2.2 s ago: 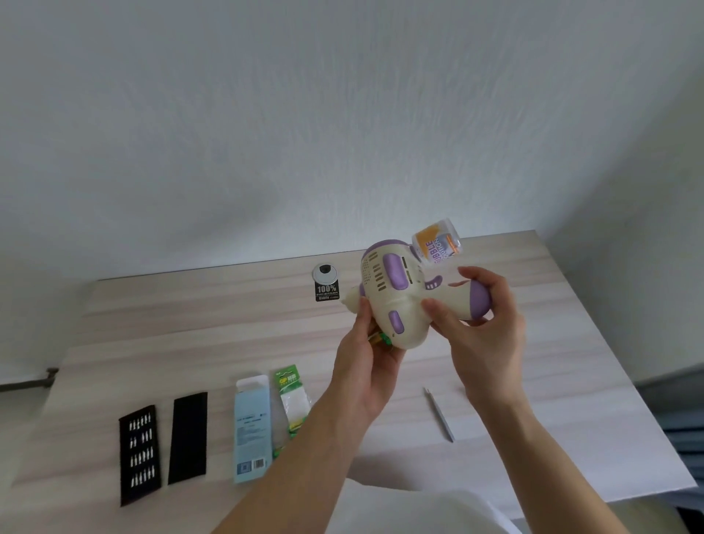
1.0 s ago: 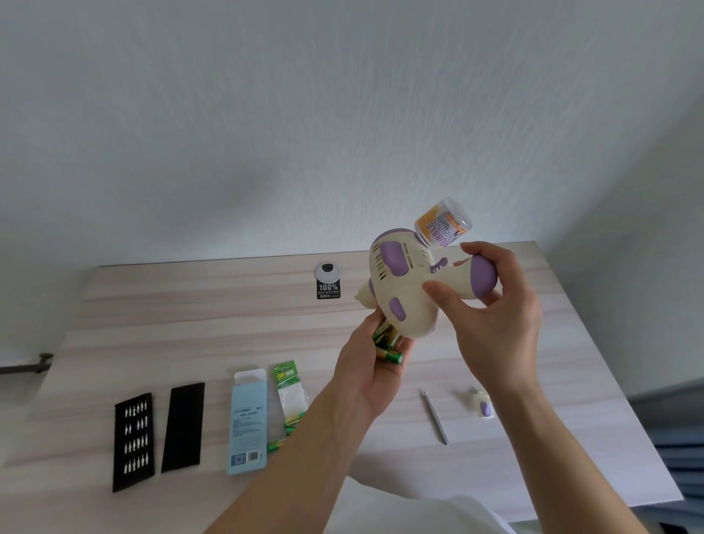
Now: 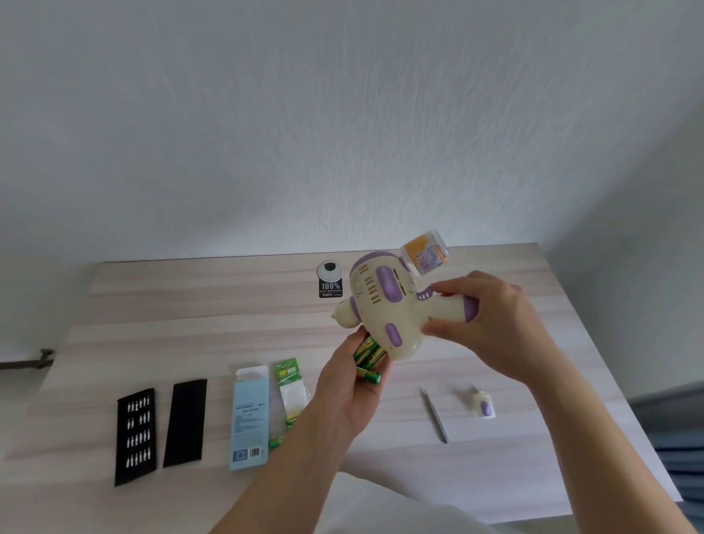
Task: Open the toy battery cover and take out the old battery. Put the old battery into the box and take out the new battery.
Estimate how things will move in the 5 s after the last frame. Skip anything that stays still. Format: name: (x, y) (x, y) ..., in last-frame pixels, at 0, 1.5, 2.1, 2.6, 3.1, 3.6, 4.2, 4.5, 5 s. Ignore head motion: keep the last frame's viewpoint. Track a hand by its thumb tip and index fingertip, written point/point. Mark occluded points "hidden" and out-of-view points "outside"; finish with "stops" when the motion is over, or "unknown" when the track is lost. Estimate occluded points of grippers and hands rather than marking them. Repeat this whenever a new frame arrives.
cream and purple bubble gun toy: (392, 301) (381, 351) stops
bunch of green and gold batteries: (368, 359) (329, 403) (337, 408) (365, 406) (327, 417) (236, 444) (136, 447) (155, 438) (189, 406)
left hand: (374, 330)/(379, 326) (338, 378)/(347, 375) (347, 383)/(353, 381) (365, 376)/(377, 376) (313, 390)/(333, 383) (222, 425)/(244, 411) (135, 420)/(154, 415) (159, 415)/(185, 415) (186, 399)/(189, 391)
right hand: (422, 330)/(429, 293) (375, 388)/(392, 393) (383, 394)/(391, 382) (425, 400)/(430, 397) (329, 451)/(343, 438) (241, 468)/(252, 456) (134, 460)/(140, 452) (147, 442)/(158, 442) (207, 399)/(206, 402)

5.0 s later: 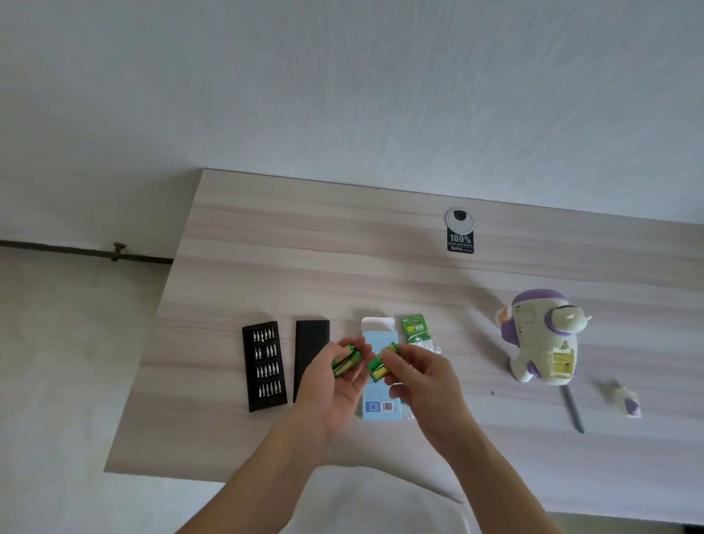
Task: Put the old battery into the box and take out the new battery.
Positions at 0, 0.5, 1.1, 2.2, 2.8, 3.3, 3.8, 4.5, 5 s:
light blue cardboard box: (381, 371) (381, 371) (382, 373) (383, 372) (388, 375) (388, 375) (385, 360) (382, 357) (381, 335)
bunch of green and gold batteries: (362, 362) (354, 344) hidden hidden (382, 346) (395, 337) (390, 319) (378, 329) hidden
left hand: (354, 353)/(363, 347) (369, 333)/(359, 335) (381, 371)/(367, 374) (382, 374)/(368, 378) (380, 332)/(391, 323) (394, 324)/(403, 319) (400, 359)/(358, 341) (399, 366)/(361, 344) (398, 349)/(363, 314)
right hand: (384, 359)/(378, 361) (378, 312)/(379, 307) (374, 330)/(368, 321) (382, 319)/(363, 317) (380, 349)/(388, 344) (392, 336)/(394, 336) (394, 319)/(395, 314) (390, 329)/(382, 327) (391, 314)/(384, 313)

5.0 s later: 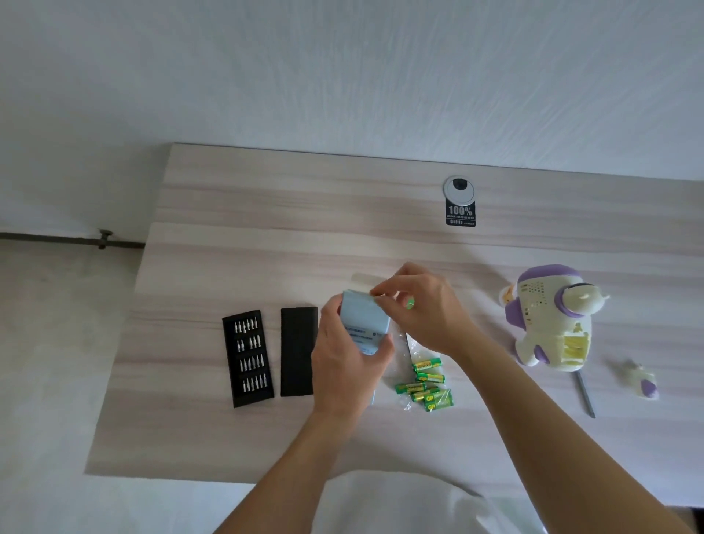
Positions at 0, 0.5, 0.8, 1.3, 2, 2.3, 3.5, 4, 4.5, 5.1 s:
light blue cardboard box: (365, 324) (357, 318) (369, 336) (356, 359) (347, 346) stops
flat black case sleeve: (298, 350) (298, 350) (298, 350) (298, 350) (298, 350) (298, 350) (293, 336) (299, 350) stops
left hand: (388, 338)/(346, 299) (395, 333)/(336, 283) (358, 338)/(358, 327) (296, 359)/(299, 354) (235, 369)/(226, 367) (237, 377)/(228, 368) (306, 363)/(304, 341) (411, 385)/(404, 373) (427, 376)/(424, 364) (426, 363)/(420, 356)
right hand: (378, 298)/(370, 297) (371, 314)/(395, 261) (386, 313)/(391, 298) (367, 359)/(369, 348) (358, 345)/(367, 340) (289, 369)/(288, 369) (405, 381)/(407, 378) (501, 405)/(497, 402) (453, 381)/(451, 377) (436, 375)/(435, 366)

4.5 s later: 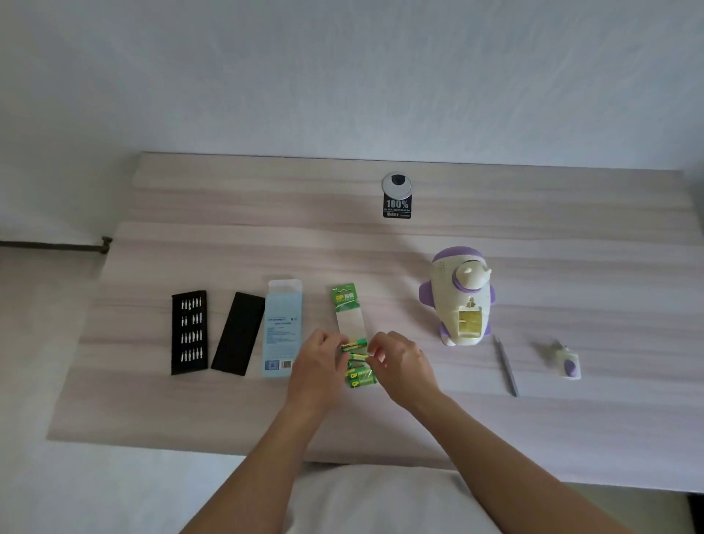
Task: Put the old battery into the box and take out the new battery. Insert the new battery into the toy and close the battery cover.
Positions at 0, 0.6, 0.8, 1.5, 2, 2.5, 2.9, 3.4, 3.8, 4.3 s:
green and gold AA battery: (353, 345) (353, 343) (354, 339) (401, 313) (485, 343) (449, 344) (446, 355) (445, 347) (467, 303) (469, 310)
green and gold AA battery: (359, 357) (356, 355) (358, 352) (434, 325) (505, 360) (507, 358) (481, 358) (495, 357) (500, 312) (487, 313)
left hand: (345, 352)/(345, 342) (351, 343)/(348, 337) (350, 337)/(346, 336) (398, 318)/(403, 313) (486, 353)/(490, 336) (449, 341)/(456, 327) (444, 354)/(457, 335) (445, 344)/(454, 331) (466, 314)/(469, 301) (469, 318)/(471, 304)
right hand: (370, 358)/(370, 354) (358, 354)/(362, 347) (358, 352)/(362, 344) (450, 338)/(443, 323) (520, 373)/(508, 361) (507, 373)/(506, 359) (485, 369)/(485, 350) (496, 359)/(499, 350) (500, 322)/(508, 309) (485, 323)/(491, 310)

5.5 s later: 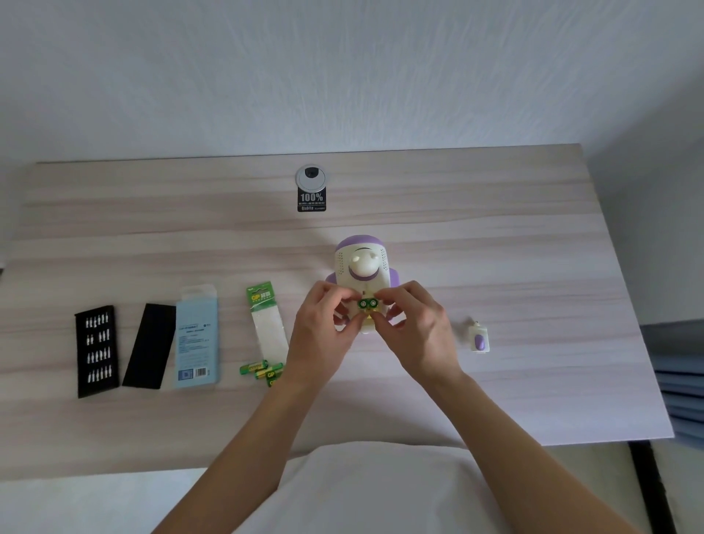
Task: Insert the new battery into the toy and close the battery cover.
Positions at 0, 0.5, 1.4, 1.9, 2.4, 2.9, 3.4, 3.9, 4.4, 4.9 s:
green and gold AA battery: (253, 368) (253, 368) (253, 368) (252, 363) (224, 353) (272, 340) (350, 333) (358, 312) stops
green and gold AA battery: (267, 372) (267, 372) (267, 372) (267, 371) (254, 350) (310, 348) (393, 346) (404, 321) (385, 310) (381, 313)
left hand: (363, 317)/(356, 302) (323, 334)/(316, 316) (244, 375)/(244, 355) (246, 377)/(241, 369) (216, 360)/(228, 342) (272, 351)/(268, 337) (353, 349)/(353, 334) (361, 325)/(358, 310) (360, 320)/(356, 307) (357, 322)/(351, 310)
right hand: (377, 312)/(377, 300) (380, 329)/(384, 315) (262, 372)/(268, 359) (257, 373)/(267, 364) (258, 361)/(262, 358) (303, 361)/(301, 341) (394, 360)/(383, 338) (406, 325)/(414, 316) (381, 321)/(388, 309) (379, 321)/(384, 309)

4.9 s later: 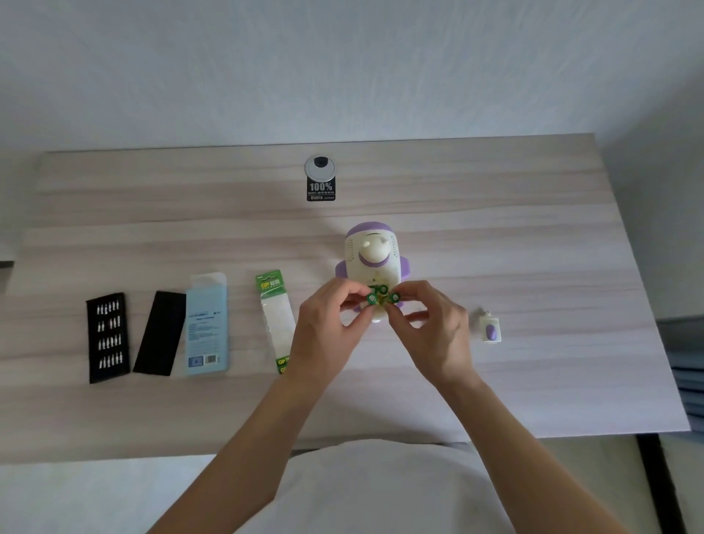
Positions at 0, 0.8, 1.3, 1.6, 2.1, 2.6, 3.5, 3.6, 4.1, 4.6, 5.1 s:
cream and purple battery cover: (489, 328) (489, 328) (489, 328) (489, 328) (496, 327) (493, 325) (380, 293) (382, 295) (380, 295) (389, 293) (387, 291)
left hand: (369, 306)/(363, 295) (370, 310)/(365, 298) (361, 316)/(353, 297) (367, 312)/(354, 280) (391, 316)/(362, 249) (381, 317)/(356, 256) (372, 311)/(350, 239) (374, 310)/(352, 239) (371, 304)/(356, 245) (379, 306)/(364, 241) (385, 303)/(369, 243)
right hand: (391, 305)/(396, 293) (385, 308)/(386, 295) (415, 306)/(424, 293) (509, 320)/(512, 313) (493, 329)/(499, 337) (496, 327)/(494, 328) (376, 301)/(375, 307) (378, 303)/(380, 309) (379, 299)/(382, 307) (390, 298)/(392, 280) (391, 288)/(396, 280)

